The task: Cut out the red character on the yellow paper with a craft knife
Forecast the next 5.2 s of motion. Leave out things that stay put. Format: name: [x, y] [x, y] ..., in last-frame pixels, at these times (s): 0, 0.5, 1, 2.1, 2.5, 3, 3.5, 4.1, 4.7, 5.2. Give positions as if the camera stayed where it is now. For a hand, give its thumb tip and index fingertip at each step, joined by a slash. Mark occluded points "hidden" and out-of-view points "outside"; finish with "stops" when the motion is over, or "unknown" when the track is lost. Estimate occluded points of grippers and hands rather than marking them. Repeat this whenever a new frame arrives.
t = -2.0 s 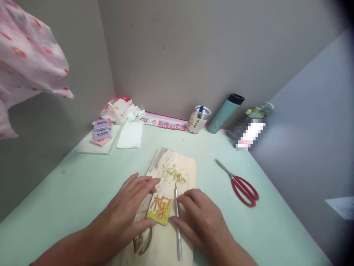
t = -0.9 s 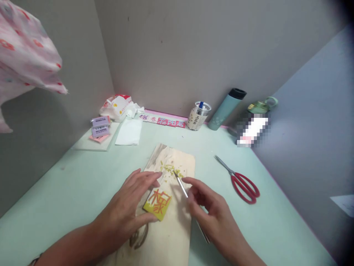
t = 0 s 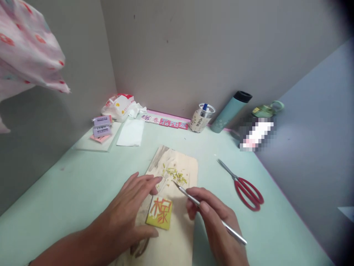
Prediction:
silver craft knife: [209, 212] [202, 235] [188, 239] [165, 220] [165, 220] [167, 221] [186, 241] [168, 232] [212, 212] [210, 211]
left hand: [148, 222]/[161, 183] [154, 224]/[160, 192] [153, 223]/[159, 193] [151, 218]/[154, 206] [148, 218]/[153, 207] [148, 221]/[152, 208] [156, 219]/[158, 198] [152, 204]/[153, 212] [144, 191]/[143, 193] [158, 225]/[164, 201]
right hand: [199, 201]/[188, 195] [175, 216]/[173, 221] [174, 219]/[168, 226] [167, 231]/[158, 230] [167, 231]/[157, 223] [174, 231]/[159, 220] [180, 230]/[170, 217] [173, 241]/[159, 236] [183, 199]/[185, 206] [182, 202]/[185, 212]

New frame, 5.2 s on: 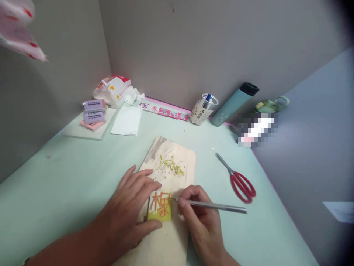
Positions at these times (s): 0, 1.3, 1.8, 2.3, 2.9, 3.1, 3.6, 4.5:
yellow block with red character: [160, 206] [160, 205] [159, 206] [160, 205] [161, 208] [161, 213] stops
silver craft knife: [209, 205] [207, 206] [204, 200] [203, 199] [205, 207] [204, 206] [206, 214] [207, 224]
left hand: [153, 216]/[161, 193] [154, 212]/[160, 197] [155, 212]/[159, 198] [154, 212]/[160, 198] [163, 231]/[161, 194] [155, 230]/[165, 193] [154, 219]/[161, 201] [154, 219]/[157, 204]
right hand: [181, 196]/[183, 205] [180, 195]/[180, 209] [178, 192]/[180, 206] [177, 193]/[179, 207] [178, 199]/[180, 213] [178, 199]/[180, 213] [177, 199]/[182, 215] [177, 204]/[181, 219]

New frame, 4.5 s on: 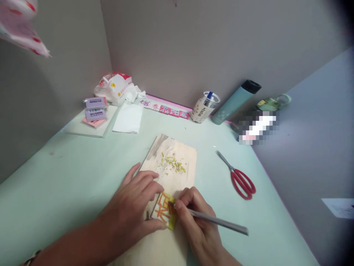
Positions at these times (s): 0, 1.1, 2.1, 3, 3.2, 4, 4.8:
yellow block with red character: [164, 210] [164, 210] [170, 210] [168, 202] [168, 202] [164, 200] [161, 201]
silver craft knife: [209, 219] [209, 230] [212, 223] [210, 222] [210, 223] [209, 224] [209, 235]
left hand: [157, 214]/[160, 200] [157, 213]/[160, 199] [156, 209]/[170, 208] [155, 206]/[156, 202] [154, 205]/[155, 202] [156, 205]/[168, 187] [156, 205]/[158, 191]
right hand: [179, 199]/[183, 214] [177, 205]/[183, 221] [178, 207]/[184, 221] [177, 204]/[182, 219] [178, 204]/[183, 219] [175, 206]/[182, 222] [176, 210]/[182, 225]

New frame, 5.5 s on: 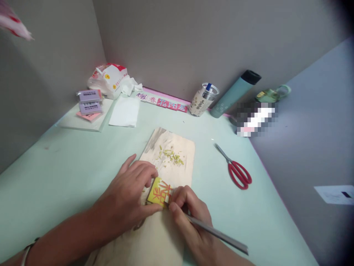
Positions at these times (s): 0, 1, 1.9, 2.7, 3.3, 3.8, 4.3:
silver craft knife: [207, 228] [181, 244] hidden [218, 226] [217, 250] [223, 216] [209, 217]
left hand: [154, 198]/[154, 184] [156, 198]/[157, 182] [162, 206]/[159, 178] [163, 198]/[164, 178] [164, 192]/[162, 198] [153, 176]/[151, 181] [150, 172]/[143, 178]
right hand: [175, 201]/[180, 215] [171, 214]/[168, 233] unknown

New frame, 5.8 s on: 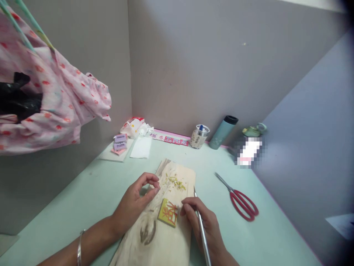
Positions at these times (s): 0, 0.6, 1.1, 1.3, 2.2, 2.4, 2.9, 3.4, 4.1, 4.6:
silver craft knife: [202, 228] [202, 227] [203, 229] [203, 229] [196, 217] [189, 222] [189, 224] [189, 217] [207, 213] [201, 207]
left hand: [158, 187]/[158, 183] [159, 186]/[158, 183] [159, 188]/[158, 184] [159, 187]/[159, 183] [156, 187]/[156, 183] [157, 189]/[157, 184] [163, 188]/[160, 183] [162, 218]/[168, 195] stops
right hand: [185, 203]/[182, 210] [185, 204]/[182, 211] [185, 203]/[183, 210] [185, 203]/[183, 210] [182, 207]/[182, 196] [174, 226]/[176, 198] [174, 223]/[174, 197] [174, 217]/[177, 190] [180, 205]/[185, 211] [180, 204]/[183, 212]

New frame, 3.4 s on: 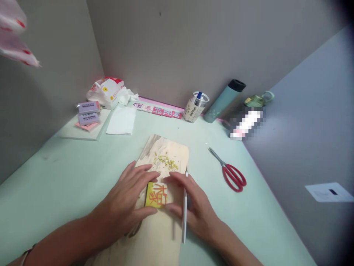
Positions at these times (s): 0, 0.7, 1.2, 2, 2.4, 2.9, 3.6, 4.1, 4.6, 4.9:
silver craft knife: [185, 205] [206, 199] [200, 193] [198, 203] [197, 203] [193, 196] stops
right hand: [166, 205]/[169, 175] [173, 192]/[179, 197] [173, 192]/[176, 198] [170, 195]/[172, 204] [168, 195]/[170, 204] [168, 195]/[168, 200] [168, 193]/[168, 202] [170, 191]/[169, 201] stops

